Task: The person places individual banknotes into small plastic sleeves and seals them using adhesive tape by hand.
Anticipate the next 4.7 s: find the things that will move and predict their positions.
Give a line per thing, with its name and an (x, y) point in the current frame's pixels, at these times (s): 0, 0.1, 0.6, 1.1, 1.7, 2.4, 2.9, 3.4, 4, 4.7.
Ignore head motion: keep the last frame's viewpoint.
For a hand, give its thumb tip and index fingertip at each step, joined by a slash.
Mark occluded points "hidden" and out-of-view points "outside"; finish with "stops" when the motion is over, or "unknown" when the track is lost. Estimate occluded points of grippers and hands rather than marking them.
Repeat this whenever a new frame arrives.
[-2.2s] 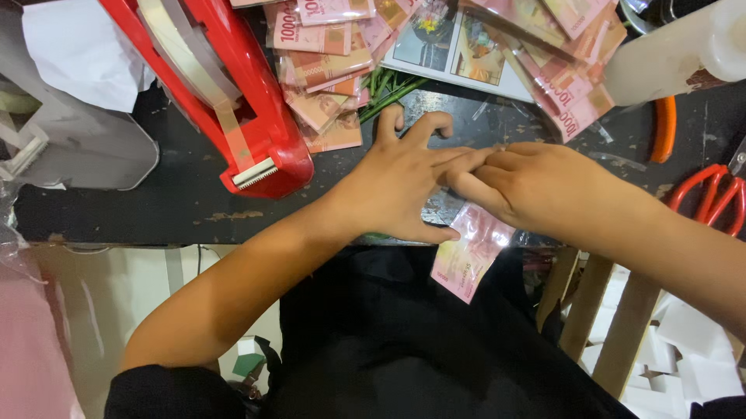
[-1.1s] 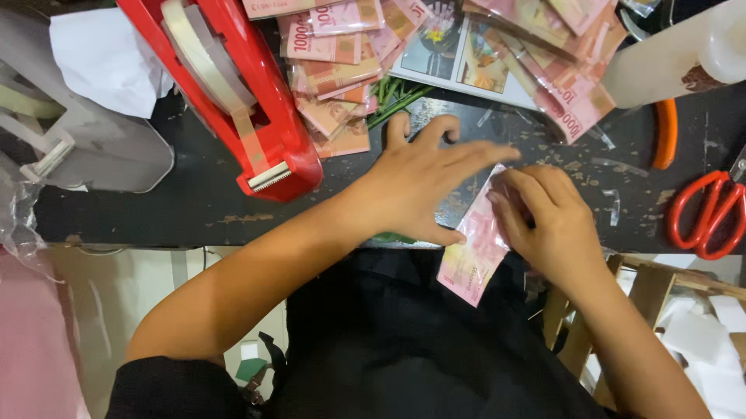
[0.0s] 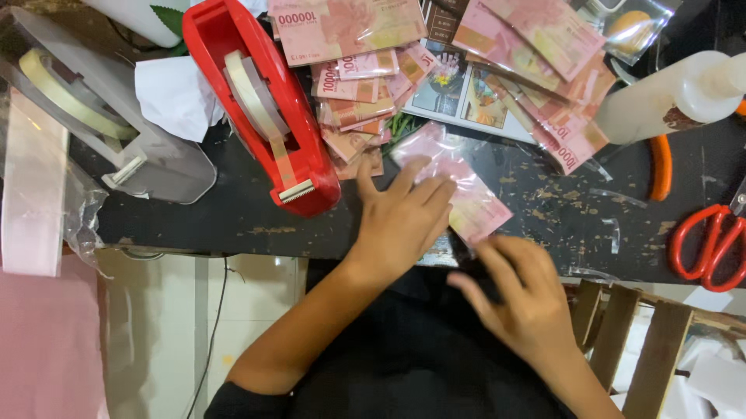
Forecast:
pink banknote in clear sleeve: (452, 184) (443, 198) (456, 211) (465, 205) (487, 194) (450, 234) (444, 238) (443, 239) (443, 238) (463, 209)
left hand: (445, 205)/(449, 181) (448, 204)/(438, 202) (458, 231)/(445, 207) (446, 225)/(475, 229) (502, 211)/(518, 175) (486, 223)/(518, 190) (471, 247)/(530, 185) (473, 249)/(527, 179) (469, 250)/(523, 170) (469, 220)/(538, 154)
right hand: (452, 277)/(477, 243) (462, 254)/(474, 235) (486, 242)/(481, 236) (498, 225)/(500, 212) (280, 169)/(290, 180) (448, 232)/(433, 240) (544, 246)/(492, 229) (534, 237)/(467, 203) (514, 197)/(499, 209) (455, 299)/(485, 208)

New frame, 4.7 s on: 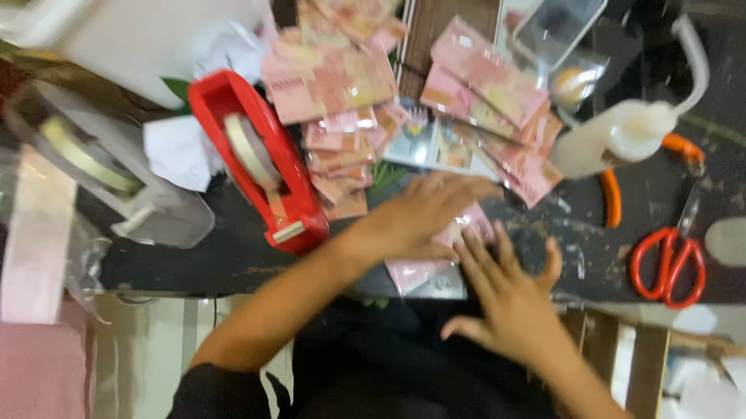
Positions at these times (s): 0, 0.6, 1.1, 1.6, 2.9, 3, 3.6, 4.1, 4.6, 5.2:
pink banknote in clear sleeve: (441, 247) (454, 102) (475, 138) stops
pink banknote in clear sleeve: (330, 83) (330, 83) (330, 83) (421, 281) (437, 245) (435, 256) (442, 283) (438, 282) (430, 280) (431, 290)
left hand: (446, 256)/(497, 197) (393, 412)/(395, 403) (345, 387)/(347, 377) (397, 282)/(399, 270) (434, 277)/(433, 274) (447, 288)/(438, 284) (422, 258)/(427, 240) (418, 261)/(418, 246) (405, 257)/(411, 247) (398, 270)/(400, 274)
right hand: (439, 331)/(459, 244) (435, 101)/(454, 79) (358, 134)/(342, 124) (452, 298)/(453, 257) (484, 241)/(474, 243) (493, 223)/(488, 220) (461, 256)/(445, 250) (446, 256)/(443, 247) (442, 260)/(440, 250) (454, 270)/(437, 257)

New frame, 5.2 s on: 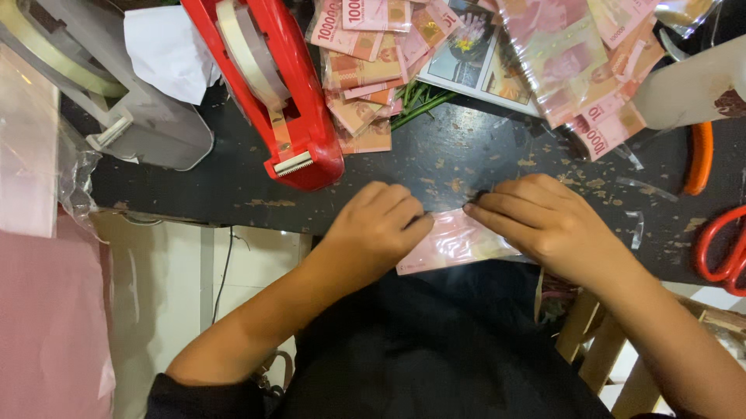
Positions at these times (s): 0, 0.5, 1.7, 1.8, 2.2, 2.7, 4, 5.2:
pink banknote in clear sleeve: (455, 241) (464, 249) (468, 261) (469, 261) (474, 270) (486, 269) (514, 200) (466, 263)
left hand: (420, 217)/(422, 221) (468, 222)/(466, 220) (452, 229)/(475, 215) (453, 228)/(474, 216) (472, 232)/(476, 224) (471, 251)/(489, 218) (472, 200)/(480, 146) (460, 228)/(512, 169)
right hand: (488, 223)/(469, 206) (510, 238)/(485, 217) (517, 219)/(494, 206) (522, 222)/(494, 207) (507, 226)/(496, 210) (531, 206)/(513, 207) (265, 142)/(269, 157) (512, 227)/(498, 216)

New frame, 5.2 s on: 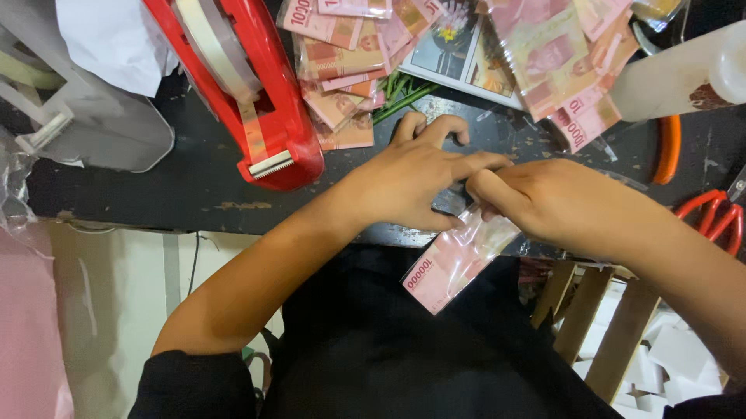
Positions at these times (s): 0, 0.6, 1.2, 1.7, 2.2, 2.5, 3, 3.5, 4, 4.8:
pink banknote in clear sleeve: (462, 255) (458, 255) (456, 248) (465, 210) (451, 188) (454, 188) (455, 185) (455, 197) (439, 205) (461, 193)
left hand: (454, 220)/(505, 158) (454, 222)/(503, 155) (462, 221)/(507, 157) (437, 199)/(437, 163) (435, 202)/(437, 192) (455, 208)/(436, 190) (458, 206)/(439, 201) (477, 239)/(445, 223) (470, 229)/(451, 201) (485, 239)/(459, 199)
right hand: (505, 216)/(493, 206) (513, 196)/(489, 198) (486, 232)/(479, 215) (479, 275)/(499, 240) (469, 243)/(467, 241) (473, 246)/(469, 233) (476, 239)/(464, 230) (472, 264)/(471, 261) (250, 142)/(254, 145) (458, 245)/(445, 229)

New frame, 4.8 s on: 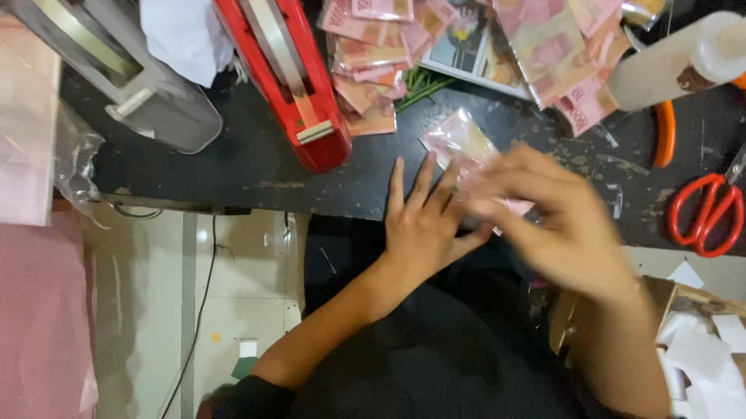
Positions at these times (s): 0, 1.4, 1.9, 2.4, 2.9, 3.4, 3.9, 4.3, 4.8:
pink banknote in clear sleeve: (476, 165) (479, 163) (501, 172) outside stops
pink banknote in clear sleeve: outside outside outside outside outside (492, 210) (508, 188) (491, 164) (473, 166)
left hand: (498, 218)/(473, 182) (508, 222)/(467, 198) (499, 286)/(477, 201) (411, 245)/(403, 216) (396, 236)/(409, 238) (470, 201)/(473, 170) (469, 168)/(468, 162) (458, 193)/(463, 195) (444, 201)/(461, 177)
right hand: (475, 208)/(463, 197) (481, 218)/(530, 214) (516, 239)/(506, 223) (595, 41)/(583, 45) outside (509, 179)/(498, 170) (537, 166)/(527, 157) (543, 213)/(518, 202) (514, 199)/(511, 190)

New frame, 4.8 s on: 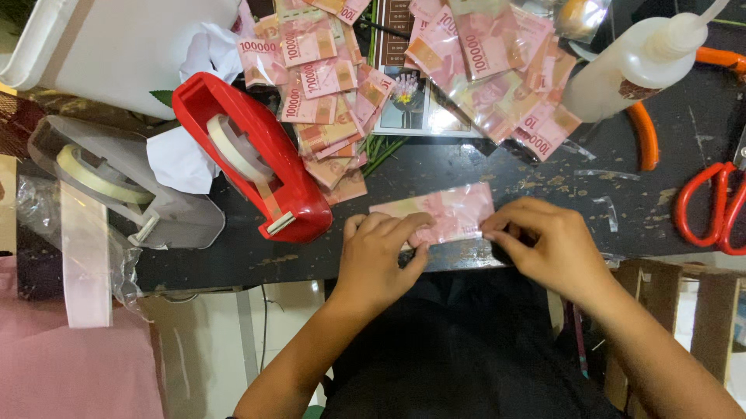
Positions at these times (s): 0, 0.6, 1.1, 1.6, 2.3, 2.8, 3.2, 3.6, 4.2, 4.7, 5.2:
pink banknote in clear sleeve: (432, 216) (438, 248) (433, 243) (429, 232) (438, 205) (437, 220) (432, 228) (434, 222) stops
left hand: (422, 248)/(431, 224) (461, 249)/(470, 228) (461, 237)/(465, 219) (453, 251)/(456, 204) (475, 235)/(451, 151) (462, 223)/(434, 148) (465, 233)/(430, 149) (465, 232)/(425, 148) (469, 230)/(460, 164) (467, 236)/(444, 148) (464, 233)/(432, 139)
right hand: (490, 234)/(485, 227) (474, 199)/(471, 198) (476, 191)/(470, 192) (461, 179)/(459, 171) (268, 206)/(274, 213) (300, 273)/(303, 278) (478, 190)/(470, 189) (473, 193)/(462, 118) (473, 188)/(491, 137) (463, 194)/(483, 138) (453, 186)/(473, 137)

